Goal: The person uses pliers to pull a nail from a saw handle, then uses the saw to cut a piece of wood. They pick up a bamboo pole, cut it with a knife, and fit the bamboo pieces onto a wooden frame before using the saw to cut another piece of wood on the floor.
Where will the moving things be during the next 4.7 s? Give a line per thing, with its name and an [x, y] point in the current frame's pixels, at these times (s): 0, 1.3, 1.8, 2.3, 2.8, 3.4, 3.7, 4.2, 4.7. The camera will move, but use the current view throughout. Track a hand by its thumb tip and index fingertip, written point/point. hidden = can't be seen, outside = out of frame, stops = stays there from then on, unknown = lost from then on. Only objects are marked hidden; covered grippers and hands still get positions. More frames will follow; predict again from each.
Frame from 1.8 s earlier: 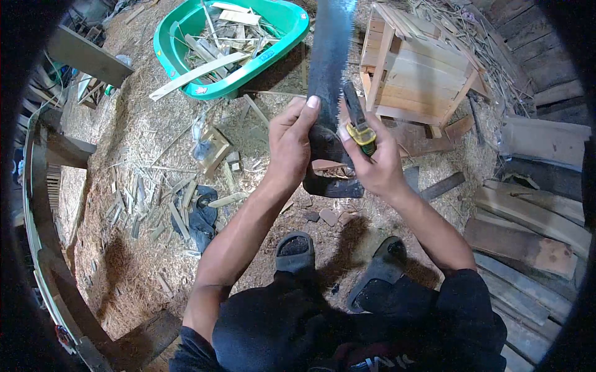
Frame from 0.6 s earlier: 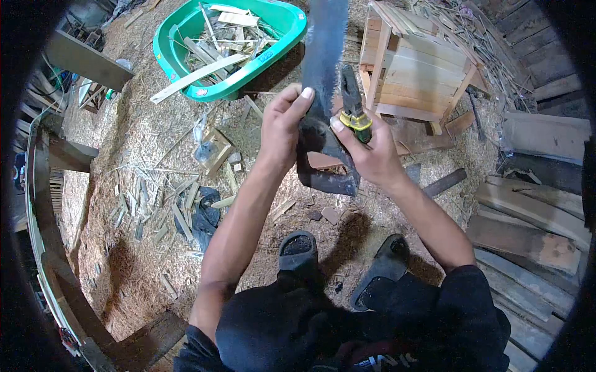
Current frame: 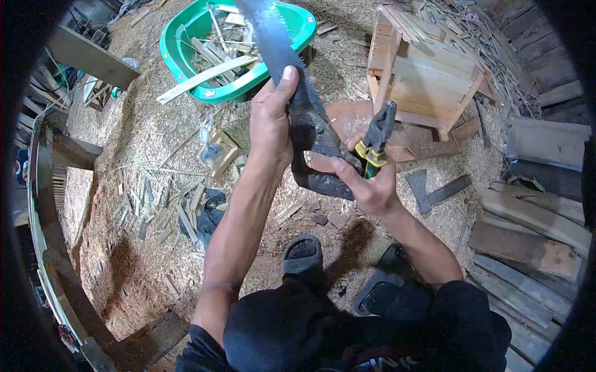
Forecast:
hand saw with dark handle: [298, 95] [296, 112] [287, 83] [294, 79] [304, 70] [292, 87] [294, 86] [299, 85] [273, 70]
green and yellow pliers: [374, 147] [379, 152] [408, 155] [426, 161] [442, 153] [423, 175] [426, 179] [409, 132] [367, 104]
left hand: [289, 67]/[304, 77] [288, 92]/[303, 107] [262, 61]/[292, 66] [262, 61]/[292, 64] [224, 51]/[257, 44] [240, 45]/[262, 45] [240, 45]/[263, 40] [281, 87]/[308, 93] [268, 83]/[285, 86]
right hand: [337, 162]/[349, 150] [342, 171]/[356, 157] [367, 142]/[380, 128] [404, 139]/[398, 143] [424, 138]/[425, 131] [397, 160]/[400, 154] [404, 163]/[401, 164] [394, 129]/[390, 120] [361, 121]/[366, 100]

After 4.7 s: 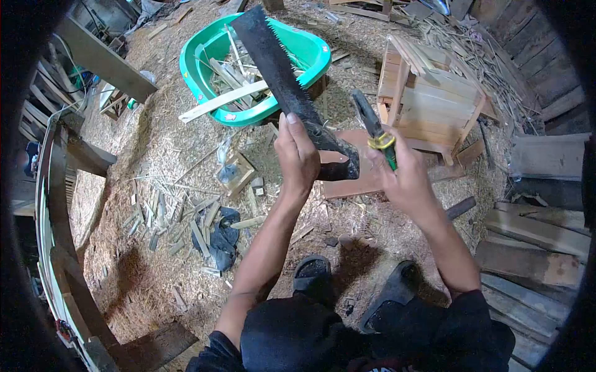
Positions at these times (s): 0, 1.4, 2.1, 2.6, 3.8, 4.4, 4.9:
hand saw with dark handle: [296, 102] [299, 107] [307, 109] [308, 110] [303, 123] [311, 130] [326, 133]
green and yellow pliers: [379, 137] [373, 147] [355, 154] [354, 155] [389, 143] [382, 165] [367, 157]
left hand: [293, 114]/[306, 118] [293, 120]/[301, 121] [300, 124]/[306, 124] [300, 124]/[309, 124] [292, 121]/[316, 121] [294, 119]/[329, 124] [309, 123]/[343, 128]
right hand: [373, 152]/[377, 133] [366, 157]/[370, 149] [356, 163]/[362, 162] [352, 164]/[361, 161] [380, 154]/[382, 150] [369, 183]/[375, 162] [342, 166]/[347, 155]

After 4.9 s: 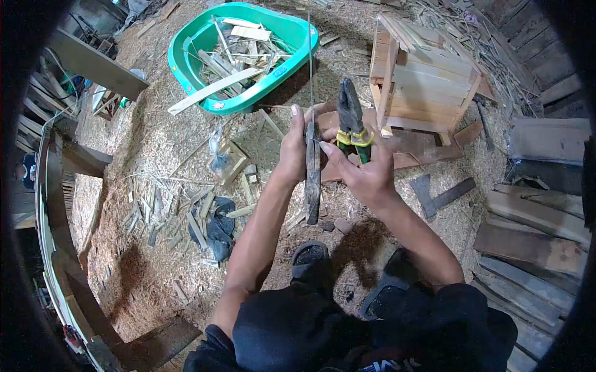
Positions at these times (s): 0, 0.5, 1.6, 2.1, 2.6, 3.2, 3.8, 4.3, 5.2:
hand saw with dark handle: [312, 113] [311, 116] [308, 125] [320, 132] [331, 134] [305, 114] [301, 109] [292, 111] [290, 114]
green and yellow pliers: [354, 135] [349, 136] [338, 158] [339, 159] [368, 164] [353, 148] stops
left hand: [292, 103]/[330, 108] [294, 105]/[327, 110] [291, 101]/[338, 123] [302, 109]/[338, 138] [311, 122]/[347, 151] [290, 111]/[319, 123] [288, 89]/[304, 97] [272, 91]/[292, 97] [278, 112]/[305, 123]
right hand: [328, 146]/[334, 134] [330, 146]/[339, 133] [341, 170]/[342, 148] [338, 175]/[343, 152] [350, 173]/[354, 148] [355, 157]/[360, 141] [333, 156]/[343, 148] [331, 159]/[339, 154] [356, 158]/[369, 137]

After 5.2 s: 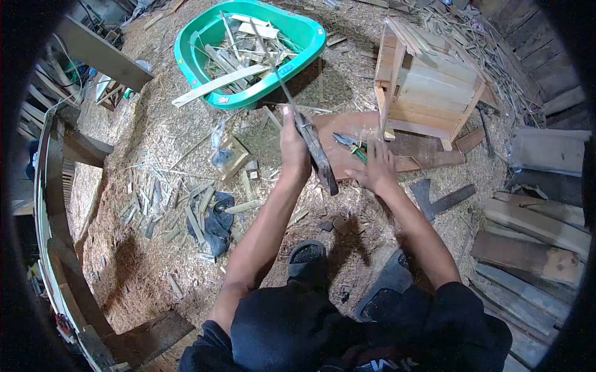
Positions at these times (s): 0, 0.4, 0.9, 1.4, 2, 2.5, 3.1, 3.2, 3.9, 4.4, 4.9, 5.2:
hand saw with dark handle: [295, 112] [290, 112] [292, 115] [285, 116] [283, 117] [281, 116] [288, 116] [285, 115] [325, 135] [332, 131] [339, 134] [336, 135]
green and yellow pliers: [356, 148] [362, 131] [327, 140] [318, 143] [337, 129] [353, 121] [332, 149] [357, 119] [380, 142] [391, 146] [381, 144] [351, 142]
left hand: [283, 108]/[309, 121] [283, 115]/[309, 122] [269, 108]/[304, 121] [262, 110]/[296, 125] [258, 112]/[293, 125] [256, 119]/[294, 128] [256, 114]/[297, 122] [256, 116]/[298, 126] [329, 147]/[340, 153] [319, 161]/[318, 153] [317, 148]/[312, 142] [310, 151]/[310, 141]
right hand: [357, 159]/[371, 138] [362, 151]/[362, 147] [334, 173]/[343, 152] [337, 171]/[345, 155] [345, 165]/[356, 151] [347, 165]/[356, 152] [339, 171]/[348, 162] [359, 149]/[369, 139] [366, 161]/[378, 169] [391, 161]/[387, 166] [373, 163]/[377, 155] [352, 160]/[356, 154]

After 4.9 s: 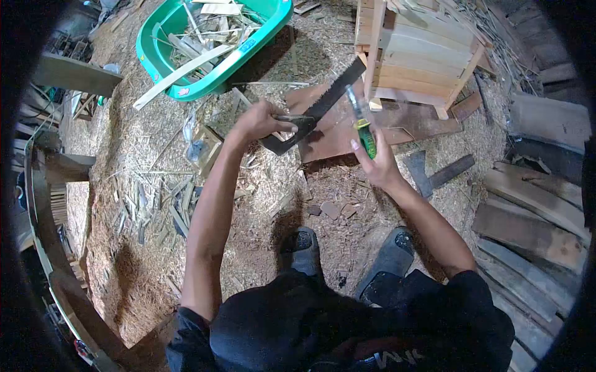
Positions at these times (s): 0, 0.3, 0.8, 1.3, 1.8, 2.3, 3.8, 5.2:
hand saw with dark handle: [317, 110] [312, 111] [311, 109] [311, 111] [305, 113] [303, 112] [303, 99] [357, 112]
green and yellow pliers: [361, 124] [328, 124] [313, 120] [312, 122] [304, 128] [315, 122] [335, 126] [328, 125]
left hand: [292, 128]/[286, 122] [285, 133]/[284, 121] [278, 131]/[276, 120] [275, 131]/[272, 123] [275, 134]/[271, 127] [275, 136]/[269, 128] [287, 136]/[284, 136] [325, 162]/[324, 131]
right hand: [357, 141]/[362, 131] [333, 139]/[337, 131] [318, 134]/[321, 128] [326, 132]/[327, 126] [325, 139]/[325, 129] [329, 133]/[324, 118] [336, 118]/[351, 98] [380, 80]/[370, 82]

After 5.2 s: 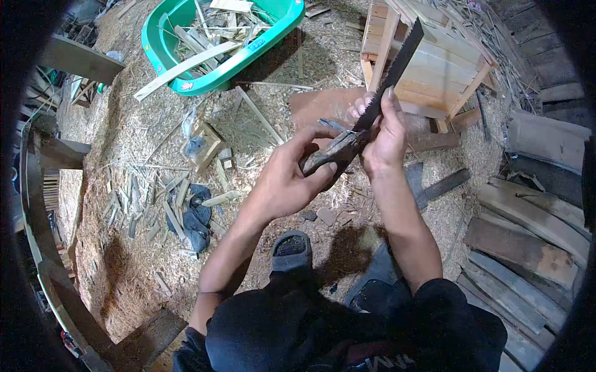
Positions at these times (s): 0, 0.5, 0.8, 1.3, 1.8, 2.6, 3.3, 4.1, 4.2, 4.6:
hand saw with dark handle: [365, 123] [324, 111] [307, 116] [312, 119] stops
green and yellow pliers: [337, 128] [337, 128] [341, 139] [329, 130] [310, 129] [302, 118] [313, 130] [338, 124] [334, 126] [338, 128]
left hand: [330, 169]/[331, 139] [310, 150]/[303, 130] [308, 150]/[300, 133] [317, 153]/[309, 129] [318, 153]/[306, 125] [321, 151]/[312, 122] [324, 153]/[315, 124] [326, 156]/[318, 128] [326, 156]/[318, 128] [331, 166]/[317, 131]
right hand: [389, 92]/[380, 93] [347, 121]/[360, 107] [348, 152]/[362, 132] [346, 134]/[346, 117] [332, 141]/[324, 114] [330, 128]/[326, 97] [334, 139]/[327, 109] [346, 132]/[350, 124] [345, 138]/[348, 130] [350, 137]/[352, 119]

